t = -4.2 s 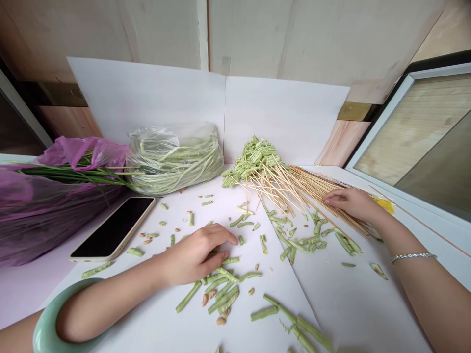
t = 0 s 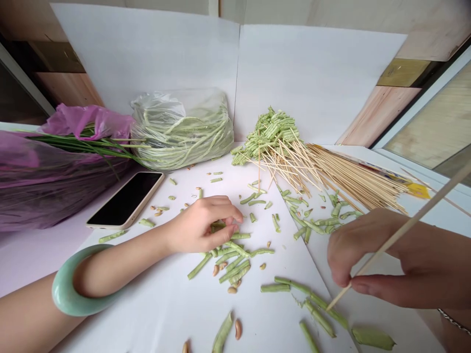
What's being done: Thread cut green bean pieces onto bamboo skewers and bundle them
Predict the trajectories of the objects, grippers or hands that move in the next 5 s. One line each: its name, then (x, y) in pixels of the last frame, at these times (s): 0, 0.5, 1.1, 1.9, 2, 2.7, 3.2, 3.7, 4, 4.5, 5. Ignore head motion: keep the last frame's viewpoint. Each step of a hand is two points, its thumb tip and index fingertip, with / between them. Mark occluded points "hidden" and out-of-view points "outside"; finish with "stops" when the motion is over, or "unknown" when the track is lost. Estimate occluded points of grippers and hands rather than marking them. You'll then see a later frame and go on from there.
bamboo skewer: (401, 233) (425, 208) (381, 279) (351, 276) (351, 278) (351, 292) (351, 268) (346, 272) (346, 294) (341, 254) (341, 250)
long bumpy green bean piece: hidden hidden (237, 248) (256, 249) (256, 250) (258, 259) (254, 245) (249, 248) (256, 269) (283, 247) (284, 243)
left hand: (234, 225)/(242, 231) (232, 232)/(246, 232) (235, 253)/(245, 259) (266, 255)/(263, 250) (265, 254)/(263, 251) (269, 265)/(263, 258) (264, 247)/(260, 244) (259, 251)/(257, 244) (261, 274)/(263, 262) (234, 237)/(238, 238) (229, 247)/(227, 251)
right hand: (351, 277)/(354, 297) (336, 300)/(338, 327) (284, 276)/(280, 290) (295, 256)/(291, 266) (296, 258)/(294, 271) (288, 267)/(283, 276) (304, 246)/(302, 248) (304, 263)/(305, 264) (277, 276)/(285, 289) (319, 248)/(310, 270) (318, 242)/(309, 258)

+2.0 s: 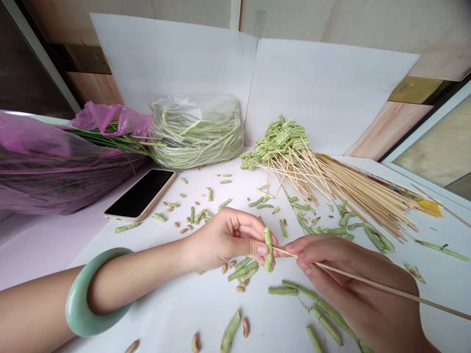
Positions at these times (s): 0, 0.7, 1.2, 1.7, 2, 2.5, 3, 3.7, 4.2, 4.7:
bamboo skewer: (364, 280) (363, 294) (364, 271) (359, 275) (359, 295) (353, 257) (354, 254) (353, 264) hidden hidden
long bumpy green bean piece: (269, 249) (271, 258) (267, 244) (262, 246) (269, 267) (296, 248) (296, 244) (303, 250) hidden hidden
left hand: (279, 253)/(276, 251) (282, 263)/(274, 257) (277, 247)/(272, 244) (272, 250)/(269, 244) (273, 273)/(274, 261) (244, 237)/(247, 238) (238, 246)/(236, 250) (270, 238)/(260, 229) (269, 250)/(258, 234) (268, 251)/(258, 235)
right hand: (308, 259)/(307, 271) (299, 268)/(296, 275) (316, 249)/(315, 249) (316, 264)/(318, 264) (289, 275)/(297, 287) (331, 251)/(323, 271) (330, 245)/(322, 260) (337, 254)/(328, 257) unknown

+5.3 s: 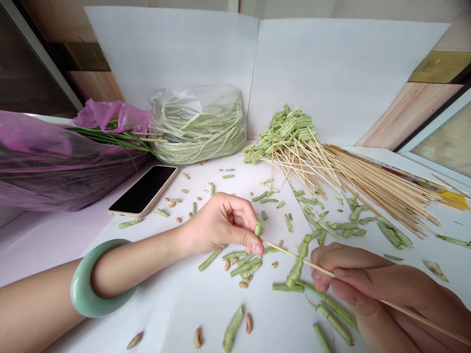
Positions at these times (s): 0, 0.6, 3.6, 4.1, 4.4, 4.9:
bamboo skewer: (357, 288) (367, 274) (304, 280) (319, 280) (328, 280) (342, 279)
long bumpy green bean piece: (300, 261) (311, 252) (285, 257) (296, 253) (301, 251) (310, 248)
green bean piece: (258, 232) (266, 225) (279, 256) (291, 250) (297, 247) (307, 242)
green bean piece: hidden hidden (261, 218) (263, 225) (283, 253) (302, 239)
left hand: (271, 253)/(255, 236) (268, 235)/(266, 217) (258, 230)/(242, 248) (263, 240)/(246, 259) (282, 271)/(263, 292) (234, 214)/(237, 220)
right hand: (325, 286)/(331, 281) (351, 258)/(330, 276) (312, 296)/(294, 287) unknown

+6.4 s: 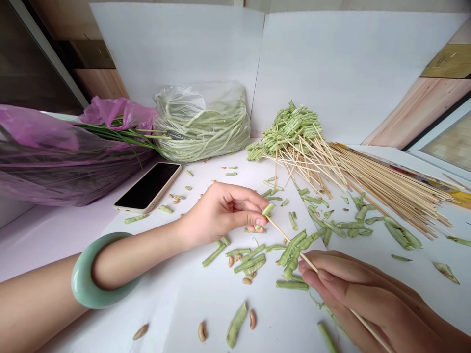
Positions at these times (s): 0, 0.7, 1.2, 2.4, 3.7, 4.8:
bamboo skewer: (327, 281) (331, 287) (337, 279) (328, 281) (317, 282) (315, 286)
long bumpy green bean piece: (297, 252) (289, 247) (296, 240) (293, 247) (288, 252) (286, 254)
green bean piece: (294, 247) (286, 243) (293, 236) (290, 242) (286, 247) (284, 250)
green bean piece: (291, 244) (283, 240) (290, 232) (287, 238) (283, 244) (282, 246)
short green bean piece: (267, 210) (283, 233) (287, 228) (284, 233) (281, 239) (281, 241)
green bean piece: hidden hidden (242, 212) (262, 209) (278, 237) (279, 237)
short green bean piece: hidden hidden hidden hidden (266, 217) (277, 233)
left hand: (268, 224)/(271, 213) (281, 244)/(300, 244) (232, 210)/(241, 215) (265, 214)/(265, 210) (270, 228)/(273, 224) (272, 242)/(289, 247)
right hand: (331, 310)/(309, 280) (323, 268)/(319, 294) (321, 256)/(316, 274) (328, 262)/(331, 303) (323, 279)/(313, 294) (325, 277)/(297, 280)

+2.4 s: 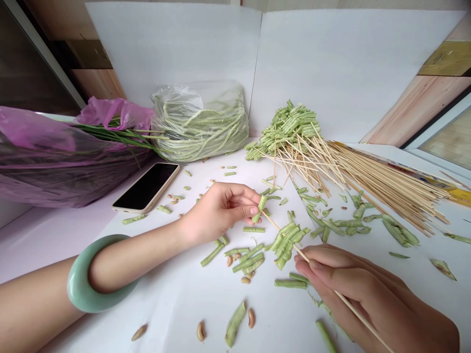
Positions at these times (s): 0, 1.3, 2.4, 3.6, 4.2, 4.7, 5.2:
bamboo skewer: (325, 279) (315, 280) (312, 285) (326, 281) (322, 280) stops
long bumpy green bean piece: (291, 246) (286, 251) (284, 253) (290, 243) (290, 247) stops
green bean piece: (288, 241) (284, 246) (282, 249) (287, 239) (287, 242) (287, 244) (286, 246)
green bean piece: (260, 208) (276, 236) (277, 236) (279, 225) (278, 229) (278, 231) (276, 233)
short green bean piece: hidden (264, 216) (275, 233) (277, 223) (275, 226) (275, 228) (274, 230)
left hand: (264, 214)/(263, 209) (268, 227)/(271, 223) (270, 241)/(287, 246) (233, 198)/(241, 197) (261, 216)/(267, 212) (262, 217)/(265, 212) (265, 224)/(269, 222)
right hand: (325, 261)/(329, 301) (321, 278)/(311, 293) (322, 275)/(295, 278) (317, 261)/(307, 277) (323, 270)/(327, 308) (321, 269)/(318, 295) (323, 277)/(321, 308)

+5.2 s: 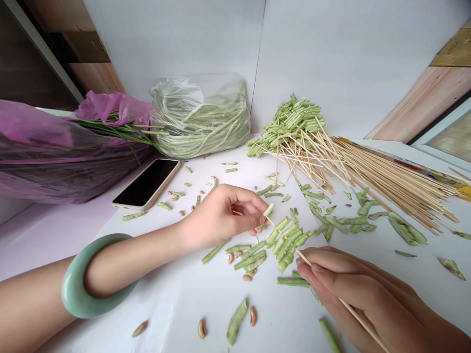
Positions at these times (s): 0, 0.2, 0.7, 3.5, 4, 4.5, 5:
short green bean piece: (268, 211) (272, 216) (275, 220) (272, 229) stops
left hand: (267, 221)/(271, 219) (272, 228)/(277, 226) (265, 219)/(278, 211) (263, 219)/(268, 211) (263, 220)/(266, 212) (265, 221)/(269, 216) (261, 221)/(277, 226)
right hand: (328, 276)/(326, 308) (329, 271)/(332, 310) (322, 265)/(328, 301) (337, 309)/(315, 291) unknown

